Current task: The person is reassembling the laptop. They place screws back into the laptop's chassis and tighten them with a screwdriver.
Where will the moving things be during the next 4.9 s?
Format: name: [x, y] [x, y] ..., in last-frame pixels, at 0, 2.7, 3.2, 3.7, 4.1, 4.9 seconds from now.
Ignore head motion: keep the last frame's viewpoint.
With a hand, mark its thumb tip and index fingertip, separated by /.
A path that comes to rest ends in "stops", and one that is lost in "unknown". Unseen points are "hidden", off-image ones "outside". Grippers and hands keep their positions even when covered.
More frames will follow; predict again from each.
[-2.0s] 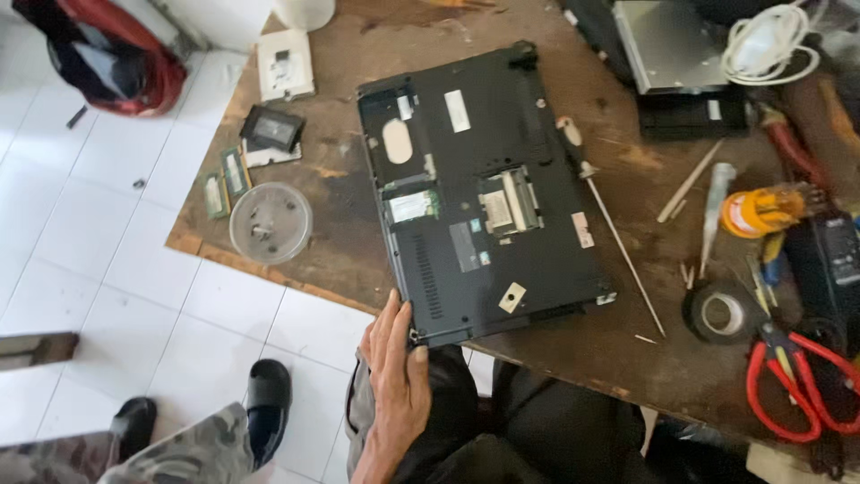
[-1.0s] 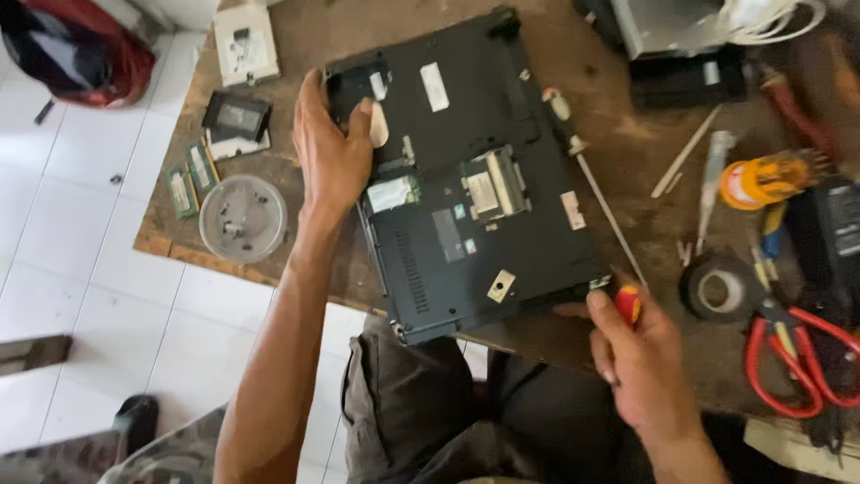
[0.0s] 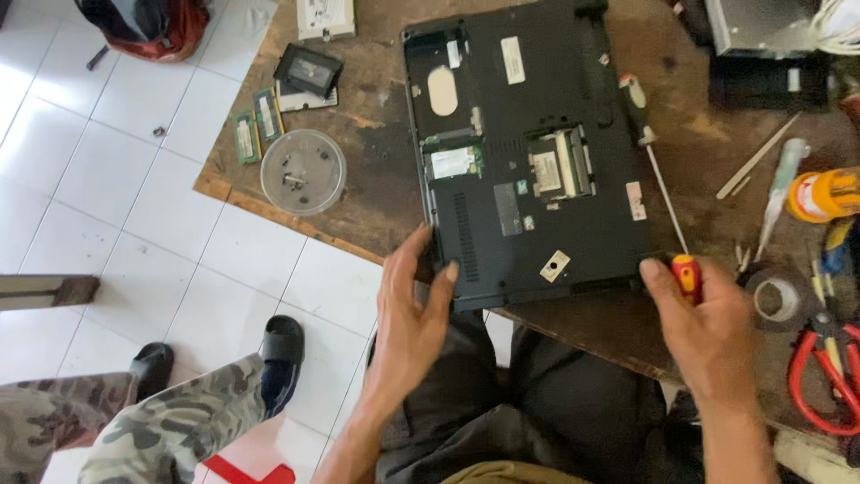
black laptop: [524, 159] hidden hidden [527, 151] [522, 151] [541, 150]
red and yellow screwdriver: [687, 277] hidden hidden [697, 283] [743, 279] [613, 325]
left hand: [450, 277]/[429, 237] [266, 176]/[271, 143] [263, 177]/[261, 140] [304, 246]/[291, 220] [424, 320]/[411, 271] [531, 8]/[511, 9]

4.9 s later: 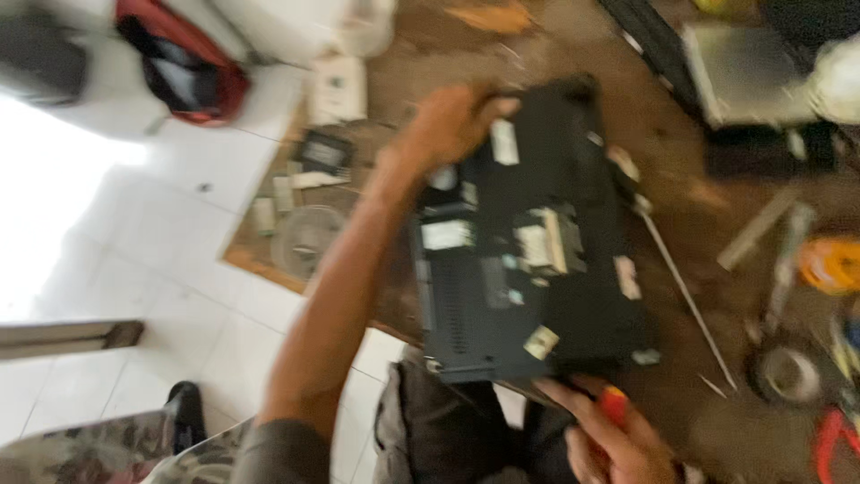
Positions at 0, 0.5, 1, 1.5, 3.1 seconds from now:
black laptop: [527, 235] [526, 229] [504, 286] [474, 290] [414, 343]
red and yellow screwdriver: [613, 406] [608, 393] [686, 378] [749, 257] hidden
left hand: [511, 107]/[497, 103] [536, 114]/[481, 116] [416, 145]/[349, 174] [282, 271]/[288, 274] [205, 338]/[239, 294]
right hand: [581, 400]/[555, 385] [590, 377]/[541, 388] [650, 361]/[646, 385] [682, 243]/[681, 215] unknown

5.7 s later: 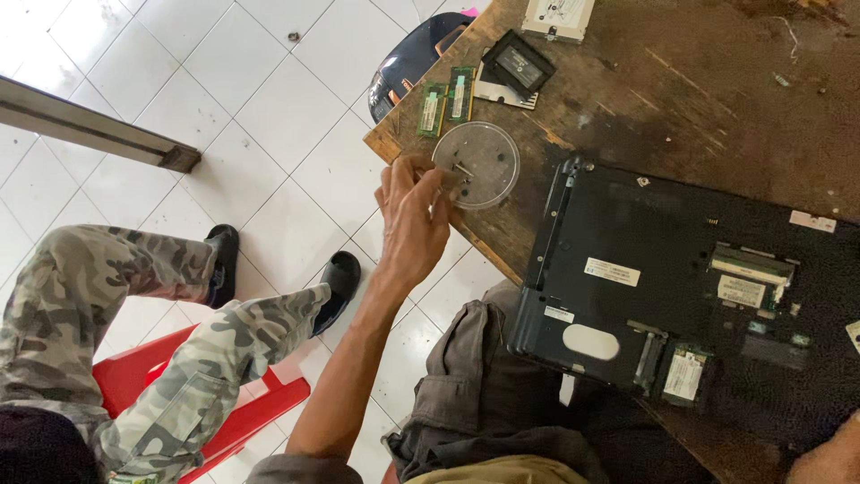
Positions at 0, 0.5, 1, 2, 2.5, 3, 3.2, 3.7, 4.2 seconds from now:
black laptop: hidden hidden [710, 320] [713, 302] [713, 302] [713, 302] [713, 302] [672, 297] [664, 301]
left hand: [451, 200]/[457, 192] [449, 193]/[460, 184] [449, 187]/[449, 189] [434, 192]/[434, 172] [434, 203]/[427, 185] [422, 194]/[425, 180] [415, 183]/[416, 163] [392, 167]/[396, 148] [387, 165]/[388, 149]

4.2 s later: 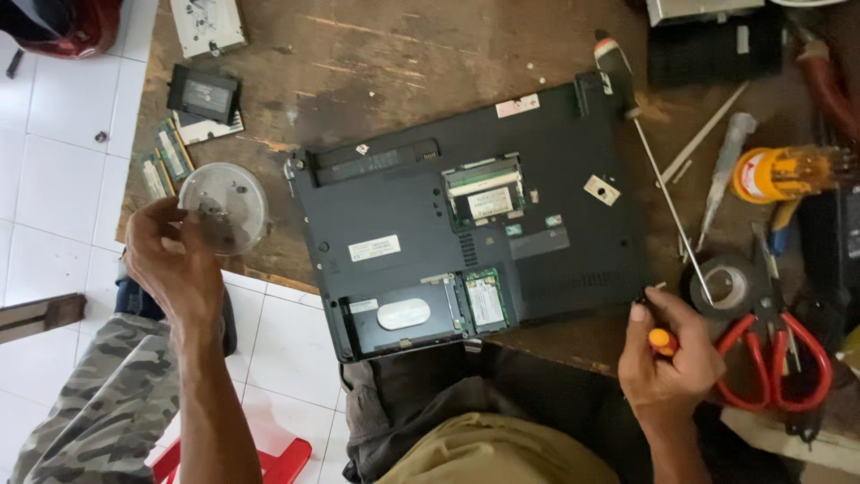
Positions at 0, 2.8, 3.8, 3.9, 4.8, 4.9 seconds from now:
black laptop: [468, 218] [474, 198] stops
red and yellow screwdriver: [662, 343] hidden [751, 312] [754, 314] [783, 342] [772, 342]
left hand: [190, 227]/[180, 212] [296, 219]/[286, 215] [279, 208]/[272, 213] [278, 209]/[273, 216] [268, 225]/[255, 217] [264, 226]/[252, 215]

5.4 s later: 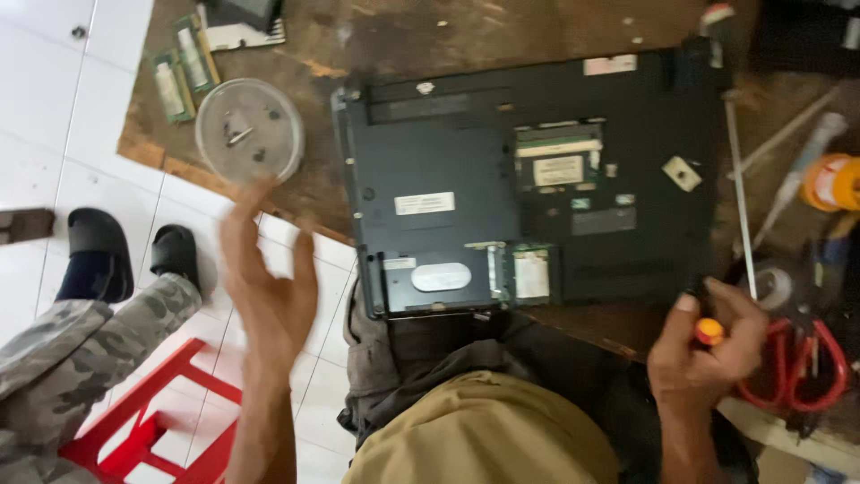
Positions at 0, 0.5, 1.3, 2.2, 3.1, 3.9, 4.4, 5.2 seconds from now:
black laptop: [531, 186] [531, 186] [533, 174] [524, 147] [598, 362] outside outside outside
red and yellow screwdriver: [708, 332] [701, 322] [730, 112] [787, 126] outside outside hidden outside
left hand: [308, 232]/[280, 192] [494, 316]/[500, 258] [417, 204]/[394, 212] [355, 204]/[337, 174] [316, 301]/[313, 254] [303, 400]/[321, 338] [324, 422]/[345, 350] [329, 409]/[343, 354]
right hand: [695, 306]/[717, 294] [679, 293]/[690, 279] [690, 109]/[690, 134] [733, 119]/[728, 108] outside outside outside outside

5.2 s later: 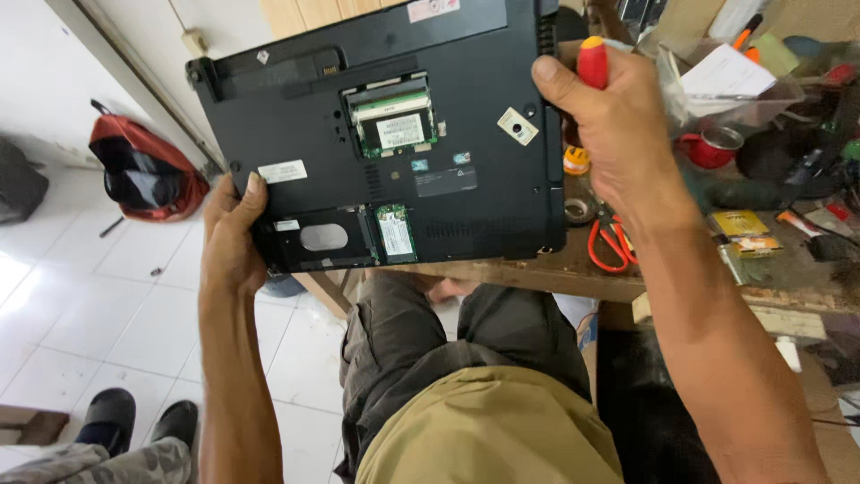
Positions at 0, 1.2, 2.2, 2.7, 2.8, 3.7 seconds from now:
black laptop: [390, 141] [407, 198] [417, 180] stops
red and yellow screwdriver: [593, 65] [518, 163] [515, 164] [519, 158] [520, 156] [510, 143]
left hand: [259, 182]/[267, 173] [332, 208]/[328, 211] [341, 198]/[337, 192] [336, 201]/[332, 195] stops
right hand: [536, 72]/[550, 84] [495, 169]/[516, 182] [491, 165]/[519, 177] [492, 162]/[511, 172] [491, 160]/[504, 167] [483, 150]/[517, 159]

